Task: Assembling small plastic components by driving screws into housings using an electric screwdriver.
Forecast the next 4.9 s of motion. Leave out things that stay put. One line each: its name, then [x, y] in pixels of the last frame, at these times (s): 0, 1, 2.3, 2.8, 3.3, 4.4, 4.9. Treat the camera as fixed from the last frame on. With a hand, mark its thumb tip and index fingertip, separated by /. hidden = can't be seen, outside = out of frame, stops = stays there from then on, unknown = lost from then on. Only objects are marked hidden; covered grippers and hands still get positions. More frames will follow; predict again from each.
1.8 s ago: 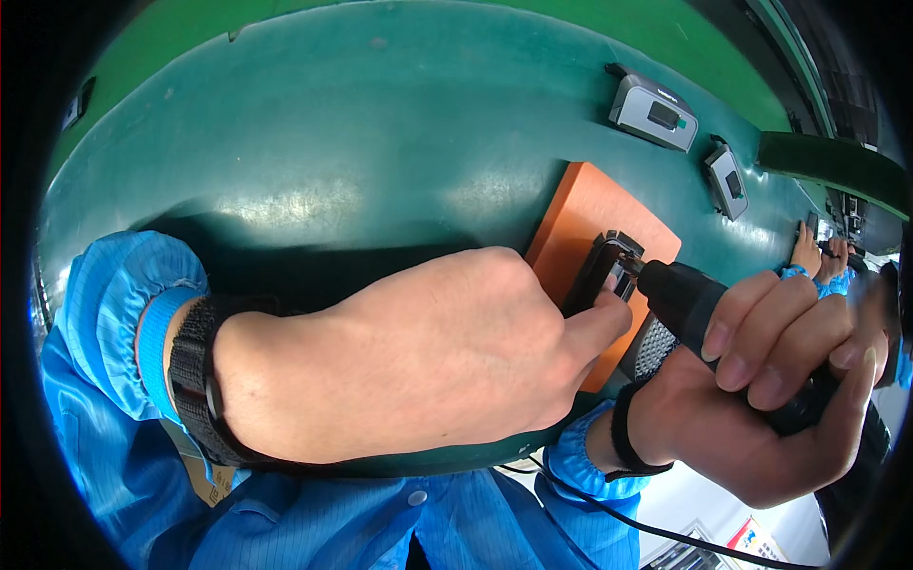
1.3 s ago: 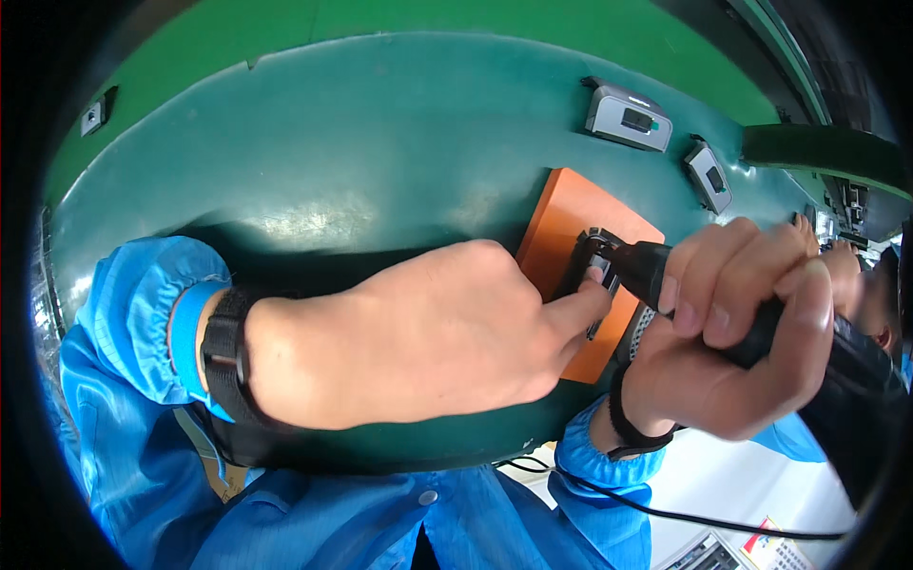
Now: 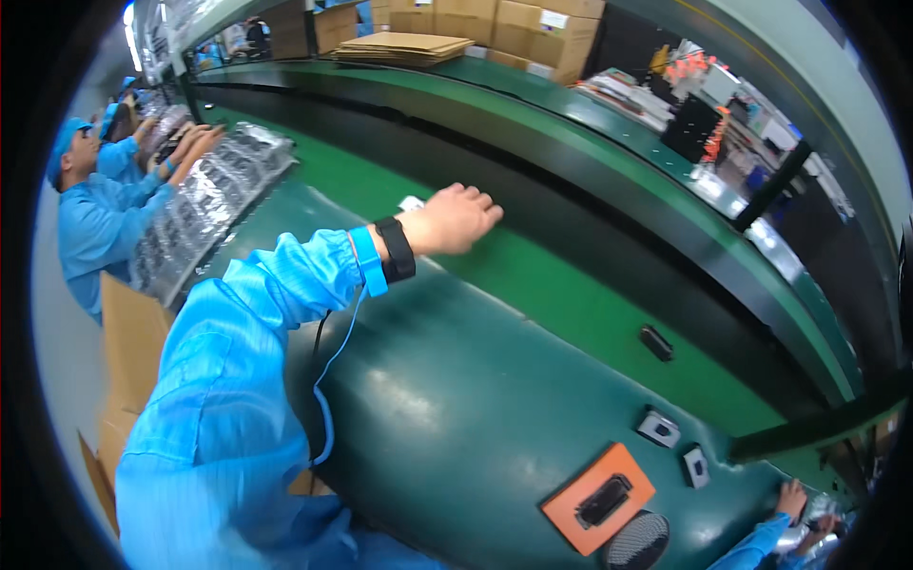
black electric screwdriver: hidden outside [699, 541] [694, 538] [704, 523] [670, 482] [702, 521]
black and silver plastic housing: [411, 205] [631, 488] [605, 489] [605, 489] [615, 474] stops
left hand: [456, 238]/[483, 221] [575, 491]/[579, 484] [535, 505]/[578, 485] [534, 511]/[576, 491] [559, 502]/[567, 498] stops
right hand: [780, 479]/[780, 476] outside [737, 533]/[724, 533] [731, 525]/[716, 530] [763, 507]/[750, 498] [713, 463]/[696, 481] [748, 512]/[739, 519]

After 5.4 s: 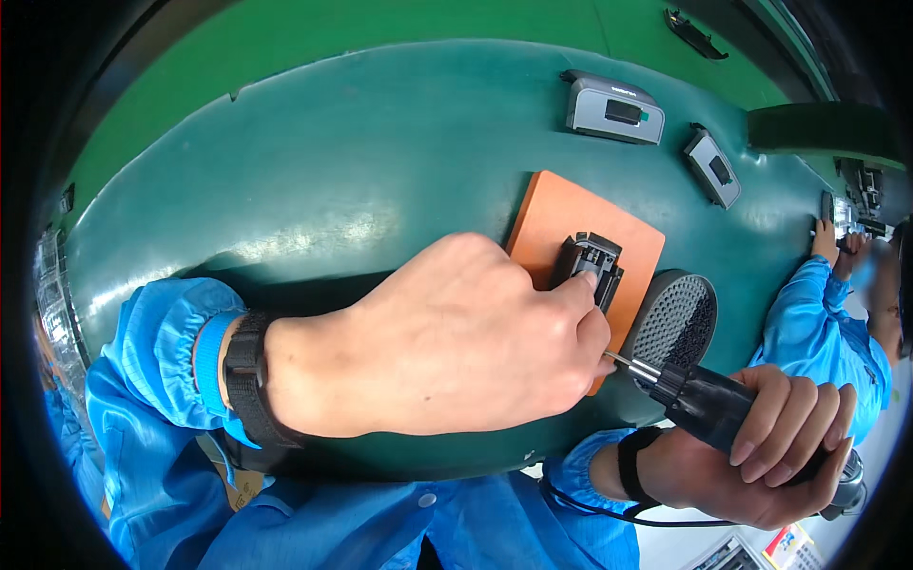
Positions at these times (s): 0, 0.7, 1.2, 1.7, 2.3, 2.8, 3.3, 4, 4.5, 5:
black electric screwdriver: [742, 425] [728, 425] [726, 428] [730, 444] [724, 433] [761, 332] [735, 322] [725, 326] [721, 309] [774, 375]
black and silver plastic housing: [589, 274] [583, 276] [582, 276] [583, 275] [584, 274] [584, 277] [579, 278] [578, 280] [579, 277] [564, 288]
left hand: [548, 369]/[539, 323] [525, 333]/[541, 313] [524, 337]/[548, 315] [523, 340]/[547, 315] [524, 334]/[543, 311] [493, 359]/[508, 329] [494, 356]/[489, 340] [495, 351]/[482, 333] [495, 349]/[491, 327] [463, 359]/[528, 306]
right hand: [836, 458]/[819, 453] [829, 463]/[808, 458] [824, 469]/[804, 465] [822, 491]/[801, 481] [818, 490]/[796, 482] [886, 364]/[871, 327] [861, 330]/[835, 315] [860, 341]/[826, 331] [849, 307]/[812, 296] [851, 391]/[825, 385]

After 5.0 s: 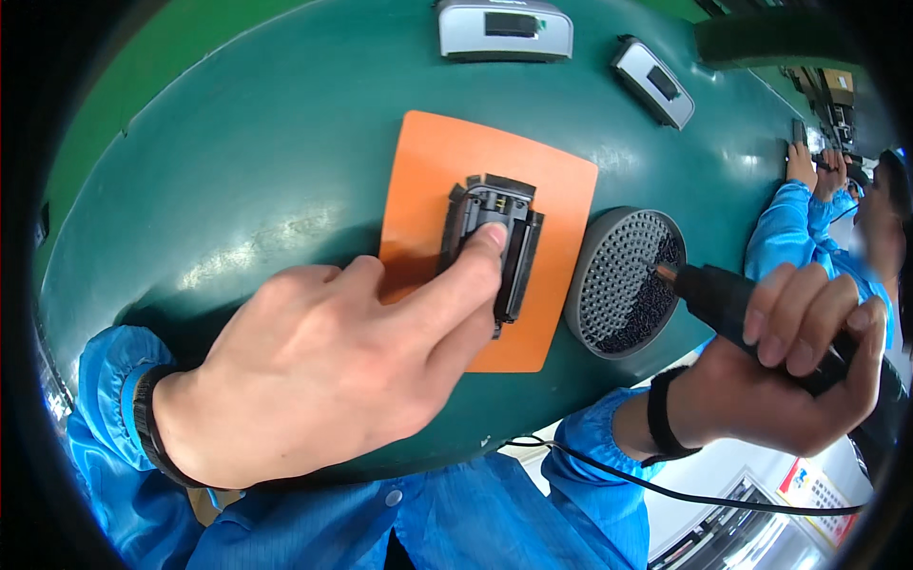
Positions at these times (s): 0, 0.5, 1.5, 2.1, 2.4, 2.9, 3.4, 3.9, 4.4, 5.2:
black electric screwdriver: [778, 328] [767, 315] [654, 414] [593, 434] [636, 405] [729, 403] [735, 379] [744, 362] hidden hidden
black and silver plastic housing: [494, 252] [496, 252] [483, 215] [501, 220] [505, 222] [500, 244] [505, 246] [501, 250] [515, 212] [508, 186]
left hand: [393, 354]/[451, 282] [382, 367]/[452, 282] [430, 302]/[449, 278] [441, 326]/[484, 277] [473, 315]/[512, 258] [368, 360]/[453, 275] [367, 366]/[458, 274] [393, 372]/[492, 263] [440, 342]/[488, 289] [426, 341]/[484, 278]
right hand: [875, 341]/[845, 336] [855, 308]/[822, 314] [818, 520]/[779, 494] [552, 487]/[711, 522] [771, 531]/[752, 479] [814, 431]/[797, 411] [821, 399]/[797, 382] [826, 365]/[792, 366] unknown

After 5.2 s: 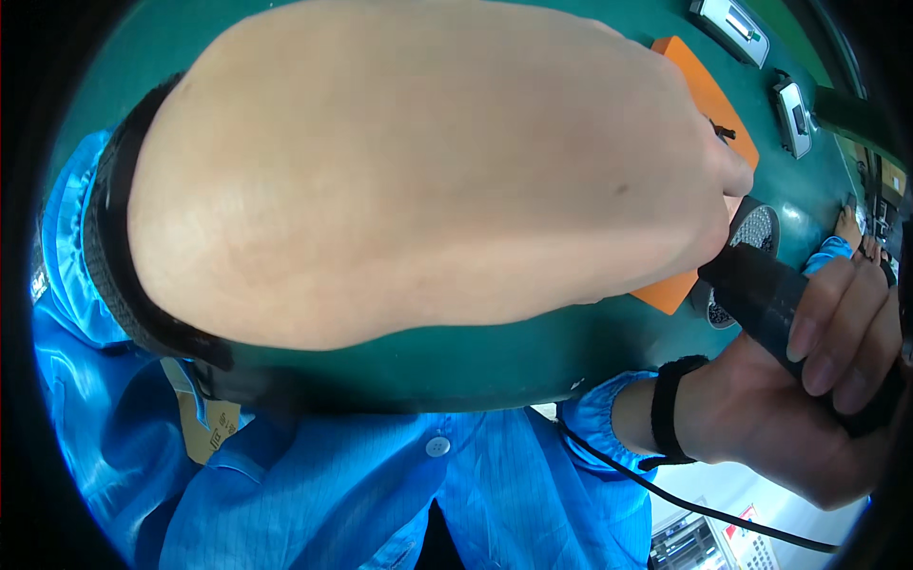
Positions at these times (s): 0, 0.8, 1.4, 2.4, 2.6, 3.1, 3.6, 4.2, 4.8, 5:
black electric screwdriver: hidden [837, 380] [831, 337] [866, 327] [846, 263] [850, 245] [890, 262] [796, 501] hidden hidden
black and silver plastic housing: [720, 133] [712, 143] [662, 207] [720, 151] [712, 145] [711, 139] [724, 144] hidden hidden hidden
left hand: [568, 255]/[661, 206] [588, 263]/[687, 194] [476, 285]/[605, 210] [555, 231]/[596, 206] [558, 250]/[597, 218] [563, 245]/[601, 215] [566, 237]/[611, 204] [801, 226]/[754, 194] outside unknown

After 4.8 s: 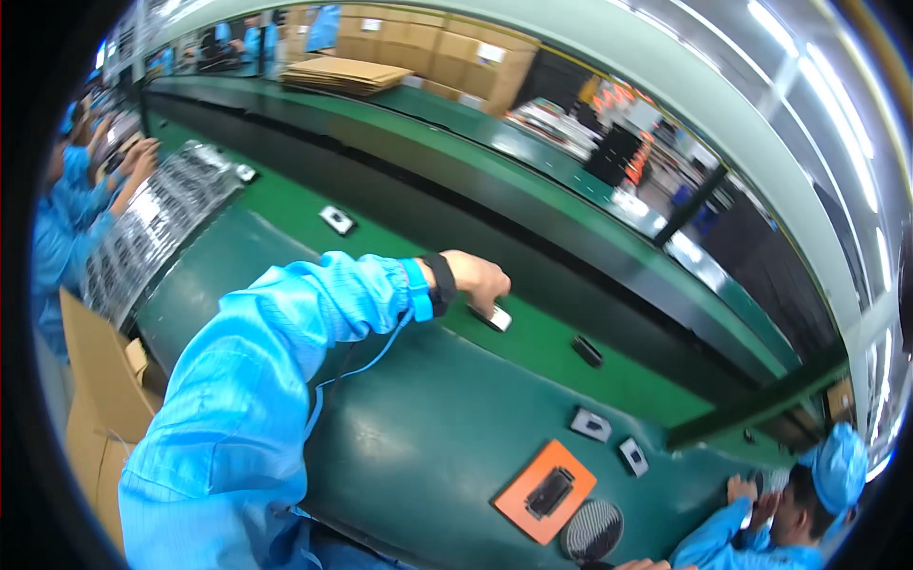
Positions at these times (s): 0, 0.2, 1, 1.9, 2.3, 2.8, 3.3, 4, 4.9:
black electric screwdriver: hidden hidden hidden [677, 544] [669, 514] [665, 504] [665, 495] [628, 477] [621, 475]
black and silver plastic housing: [492, 315] [492, 313] [518, 362] [552, 485] [543, 489] [544, 493] [563, 486] stops
left hand: [488, 320]/[489, 302] [490, 320]/[500, 303] [521, 369]/[527, 360] [492, 512]/[535, 488] [496, 512]/[533, 486] [489, 511]/[531, 490] [515, 501]/[526, 495] [508, 505]/[519, 499] [519, 505]/[528, 497]
right hand: outside [693, 538]/[676, 545] [674, 550]/[664, 548] [719, 537]/[704, 538] [706, 499]/[691, 503] [691, 489]/[678, 492] [710, 473]/[693, 483] [674, 456]/[653, 463] [666, 455]/[647, 467]

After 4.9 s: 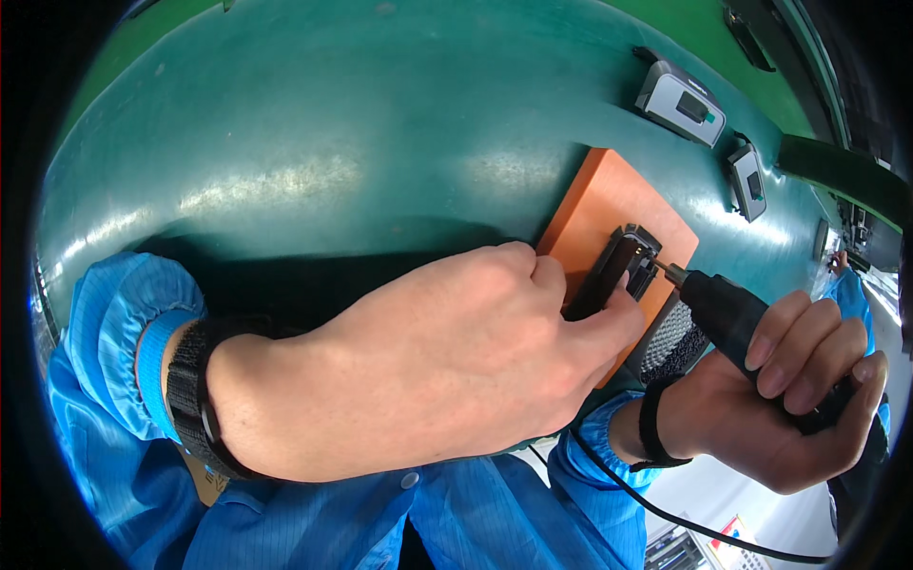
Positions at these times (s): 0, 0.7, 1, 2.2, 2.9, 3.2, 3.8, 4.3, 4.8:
black electric screwdriver: [770, 346] [788, 354] [799, 392] [797, 380] [780, 368] [769, 354] [774, 381] [779, 410] [776, 399]
black and silver plastic housing: [622, 271] [624, 278] [584, 287] [591, 282] [623, 272] [621, 270] [624, 275] [594, 280] [596, 278]
left hand: [530, 343]/[548, 313] [517, 341]/[541, 315] [471, 353]/[550, 309] [479, 339]/[542, 304] [507, 334]/[543, 308] [501, 334]/[533, 309] [512, 334]/[547, 314] [460, 342]/[553, 293] [464, 345]/[556, 296]
right hand: [869, 384]/[831, 391] [879, 403]/[859, 385] [847, 407]/[831, 400] [851, 388]/[828, 395] [879, 390]/[846, 388] [874, 382]/[837, 387] [862, 445]/[862, 402] [832, 427]/[812, 422] [829, 411]/[803, 410]

